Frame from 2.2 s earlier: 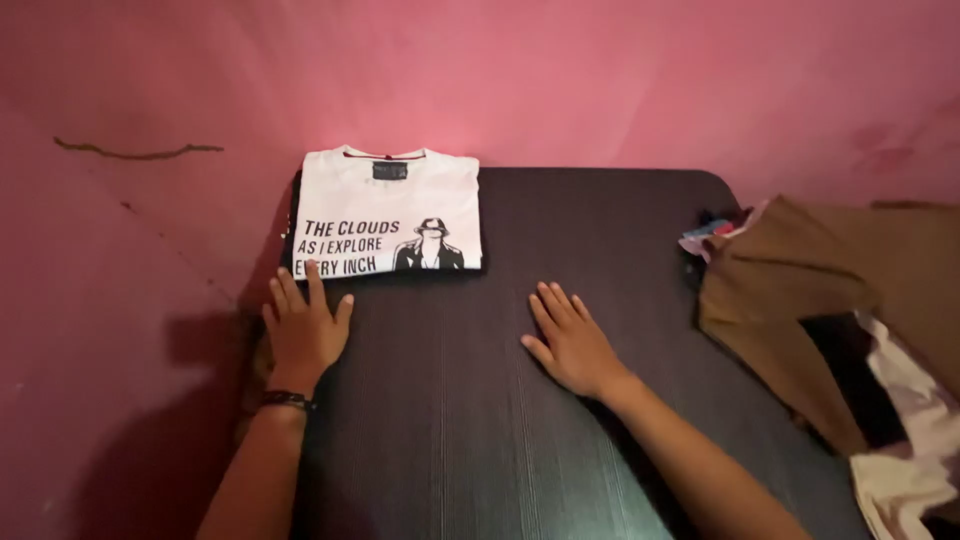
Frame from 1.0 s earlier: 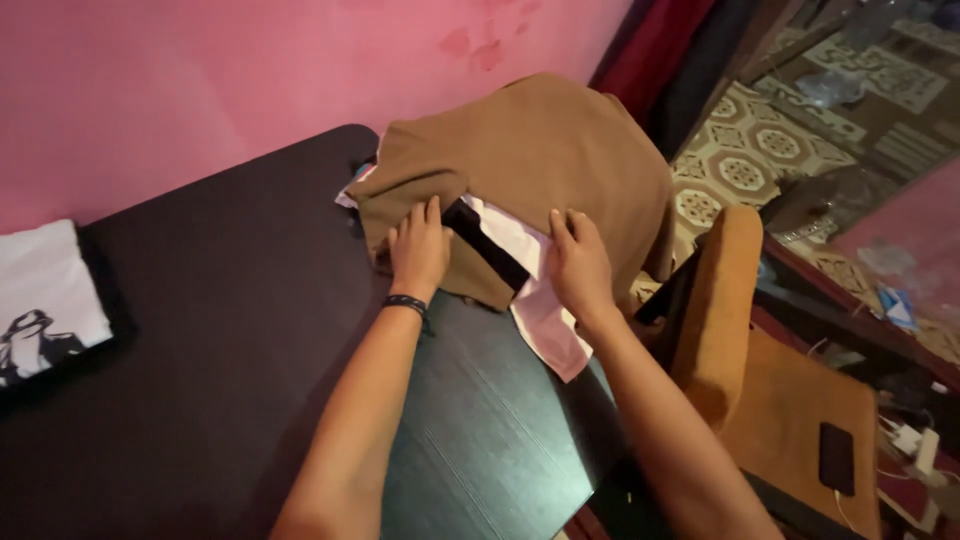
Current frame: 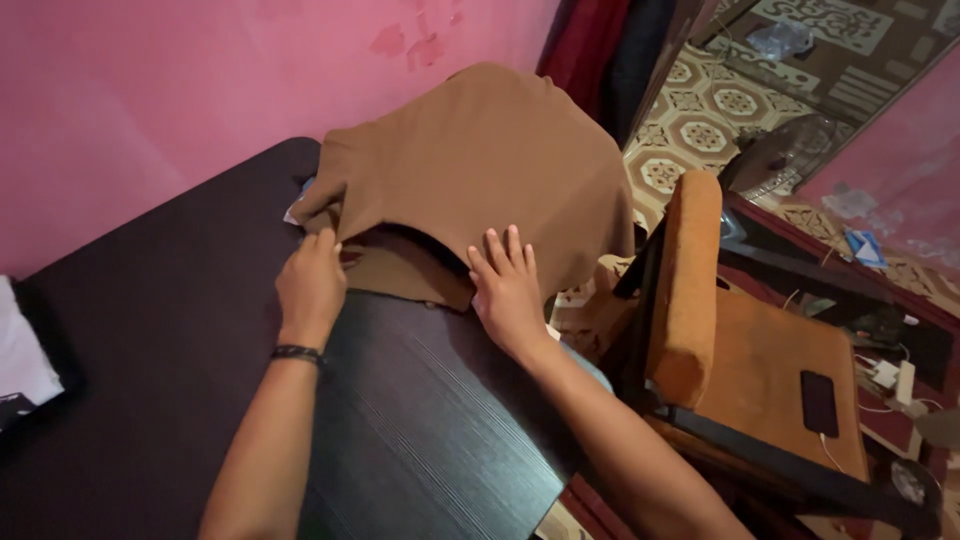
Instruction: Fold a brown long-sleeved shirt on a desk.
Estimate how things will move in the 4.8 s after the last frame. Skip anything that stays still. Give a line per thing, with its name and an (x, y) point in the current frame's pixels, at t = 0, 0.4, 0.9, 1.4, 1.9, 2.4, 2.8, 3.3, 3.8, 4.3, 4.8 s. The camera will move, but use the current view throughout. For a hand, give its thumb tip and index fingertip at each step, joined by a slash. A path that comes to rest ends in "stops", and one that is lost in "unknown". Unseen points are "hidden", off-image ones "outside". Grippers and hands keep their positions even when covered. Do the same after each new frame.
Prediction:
brown long-sleeved shirt: (473, 180) (461, 201) (424, 232) (359, 359) (364, 381) (372, 387) (337, 457) (344, 510) (382, 479) (374, 492) (405, 486)
left hand: (336, 248)/(330, 253) (278, 313)/(274, 315) (176, 451)/(173, 464) outside outside outside outside outside outside outside outside
right hand: (473, 279)/(468, 250) (423, 339)/(418, 318) (358, 462)/(343, 444) outside (328, 358)/(332, 300) (346, 386)/(344, 334) (267, 538)/(252, 519) outside (219, 504)/(120, 517) outside/(189, 499) outside/(270, 502)

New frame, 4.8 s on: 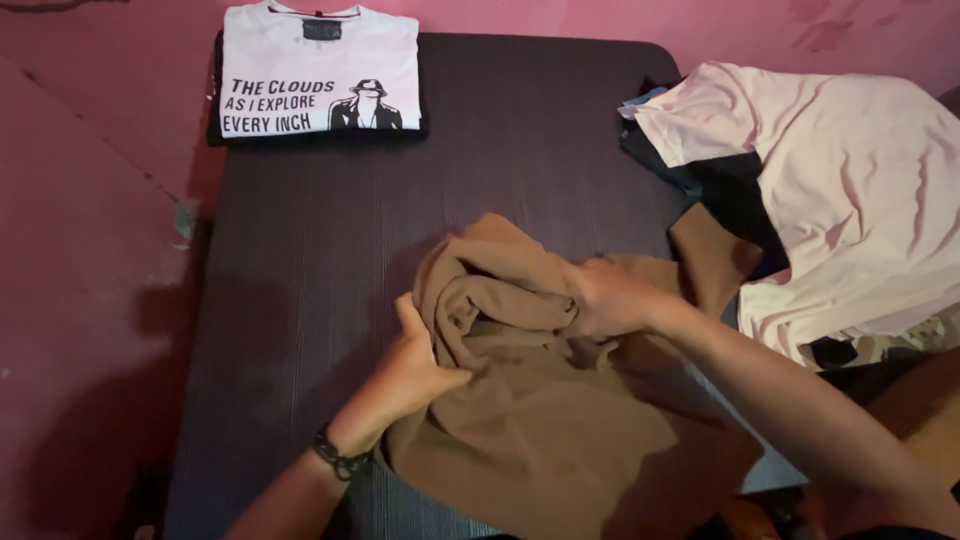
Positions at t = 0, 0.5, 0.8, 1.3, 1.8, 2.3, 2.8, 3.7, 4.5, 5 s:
brown long-sleeved shirt: (540, 375) (494, 346) (454, 198) (456, 249) (495, 301) (474, 324) (488, 347) (461, 318) (461, 309) (437, 312)
left hand: (483, 381)/(423, 292) (429, 340)/(447, 311) (398, 220)/(385, 128) (436, 348)/(450, 292) (422, 290)/(419, 275) (427, 317)/(405, 284) (382, 291)/(381, 280) (299, 196)/(259, 188) (356, 267)/(302, 218) (262, 210)/(246, 220)
right hand: (561, 341)/(554, 299) (556, 292)/(531, 257) (583, 93)/(590, 53) (580, 281)/(581, 235) (637, 406)/(661, 353) (525, 317)/(508, 268) (532, 286)/(517, 245) (507, 196)/(507, 184) (498, 243)/(514, 188) (356, 260)/(348, 221)

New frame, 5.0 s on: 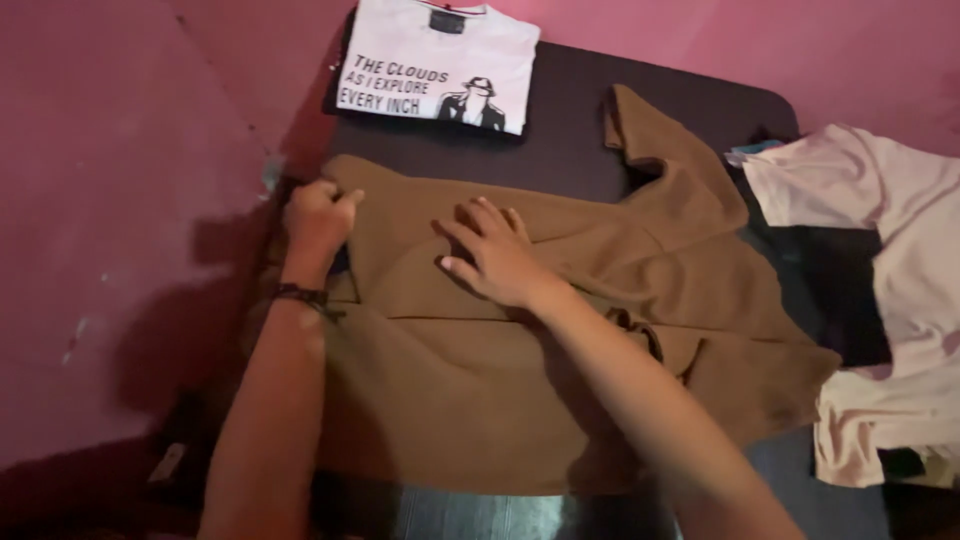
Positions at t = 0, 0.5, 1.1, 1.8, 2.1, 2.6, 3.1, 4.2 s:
brown long-sleeved shirt: (502, 330) (502, 317) (507, 322) (501, 334) (505, 343) (537, 353) (558, 339) (528, 323)
left hand: (362, 195)/(345, 201) (343, 179)/(331, 160) (396, 250)/(347, 211) (331, 287)/(276, 260) (491, 272)/(483, 232) (637, 265)/(628, 234) (650, 232)/(642, 205) (433, 221)/(400, 187)
right hand: (443, 264)/(442, 224) (447, 261)/(447, 220) (456, 305)/(454, 253) (519, 300)/(517, 258) (638, 300)/(656, 267) (641, 386)/(660, 305) (694, 300)/(702, 272) (636, 264)/(641, 232)

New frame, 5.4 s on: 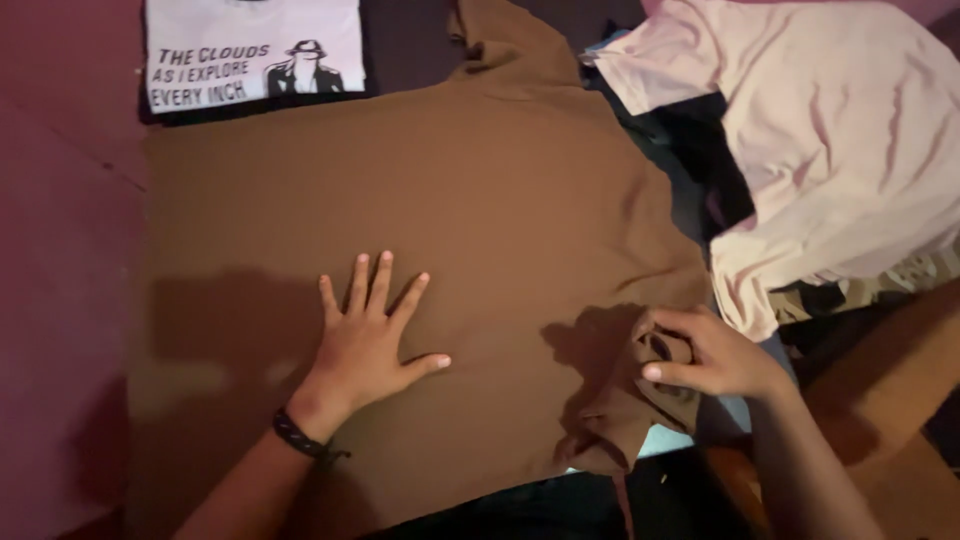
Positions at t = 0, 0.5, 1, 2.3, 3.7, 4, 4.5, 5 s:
brown long-sleeved shirt: (420, 285) (422, 263) (422, 271) (432, 290) (420, 300) (419, 292) (423, 272) (423, 277)
left hand: (445, 364)/(422, 279) (648, 472)/(632, 373) (543, 342)/(570, 286) (380, 212)/(373, 209) (377, 246)/(363, 183) (438, 247)/(423, 201) (380, 216)/(373, 184) (415, 224)/(389, 182)
right hand: (638, 380)/(640, 355) (648, 330)/(667, 314) (611, 157)/(620, 125) (597, 349)/(606, 298) (557, 363)/(554, 308) (541, 429)/(532, 358) (552, 454)/(535, 356) (575, 459)/(546, 355)

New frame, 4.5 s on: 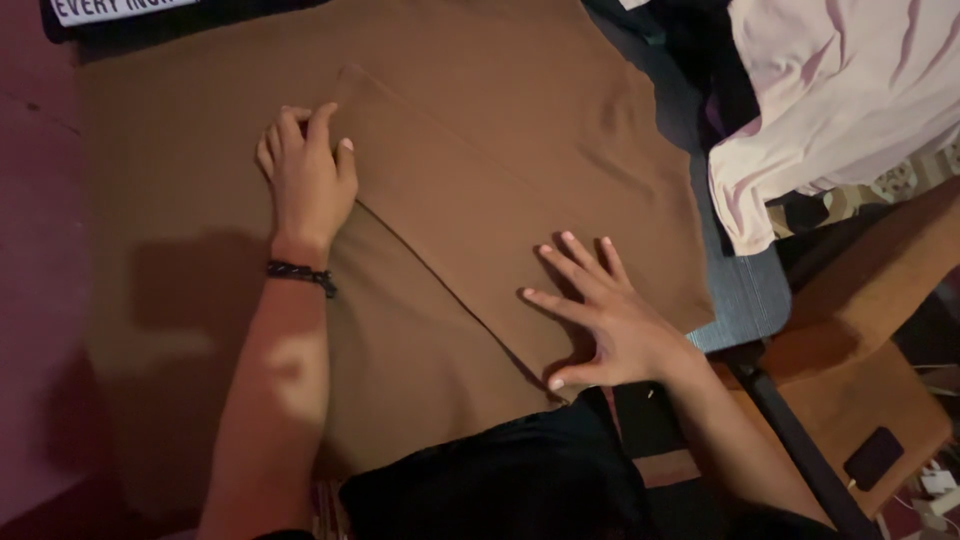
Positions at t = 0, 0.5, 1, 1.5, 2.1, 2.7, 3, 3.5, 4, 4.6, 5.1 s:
brown long-sleeved shirt: (398, 210) (397, 216) (389, 243) (380, 234) (382, 193) (383, 183) (387, 187) (377, 175) (394, 215) (390, 262) (380, 259)
left hand: (345, 148)/(333, 111) (383, 155)/(351, 107) (380, 141)/(366, 104) (370, 135)/(363, 108) (408, 40)/outside (415, 16)/outside (409, 28)/(406, 18) outside/(407, 13) (433, 18)/(412, 14) (427, 137)/(360, 80) (423, 232)/(384, 176)
right hand: (545, 394)/(525, 296) (569, 398)/(536, 294) (529, 326)/(523, 279) (455, 125)/(449, 87) outside outside outside (463, 149)/(444, 67) (462, 218)/(489, 201) (447, 314)/(439, 239) (474, 322)/(475, 291)

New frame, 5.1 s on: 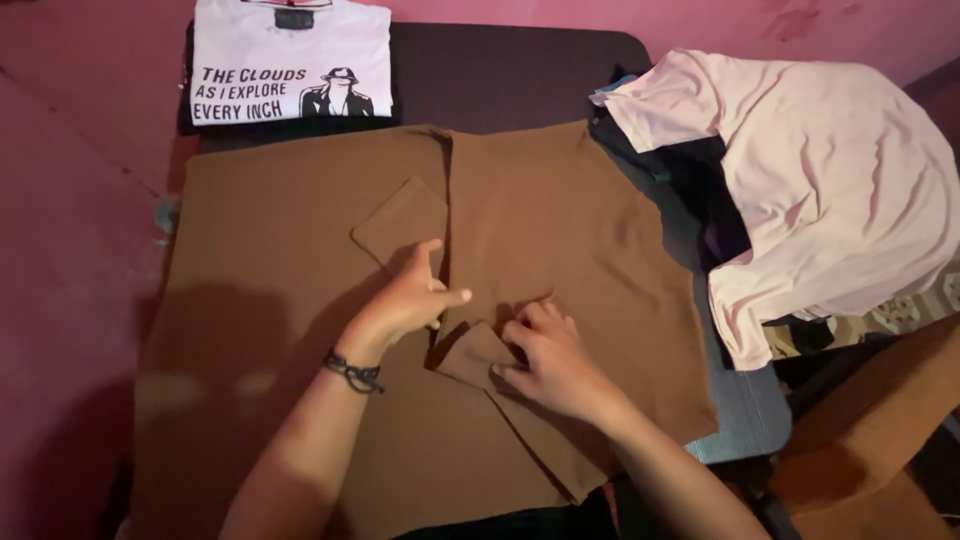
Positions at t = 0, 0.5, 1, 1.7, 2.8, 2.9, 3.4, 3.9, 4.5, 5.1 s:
brown long-sleeved shirt: (427, 315) (422, 313) (427, 304) (437, 283) (420, 285) (420, 290) (419, 319) (413, 330) (416, 319) (405, 305)
left hand: (468, 294)/(437, 247) (441, 311)/(420, 239) (445, 154)/(433, 164) (450, 122)/(440, 127) (383, 196)/(363, 203) (378, 221)/(354, 215) (354, 228)/(341, 227) (401, 230)/(388, 195) (441, 256)/(427, 219) (435, 248)/(426, 204)
right hand: (505, 379)/(508, 351) (452, 447)/(437, 412) (577, 156)/(575, 163) (569, 129)/(577, 132) (465, 248)/(461, 212) (461, 274)/(456, 237) (479, 284)/(475, 246) (461, 341)/(455, 294) (467, 345)/(457, 295) (471, 351)/(458, 296)

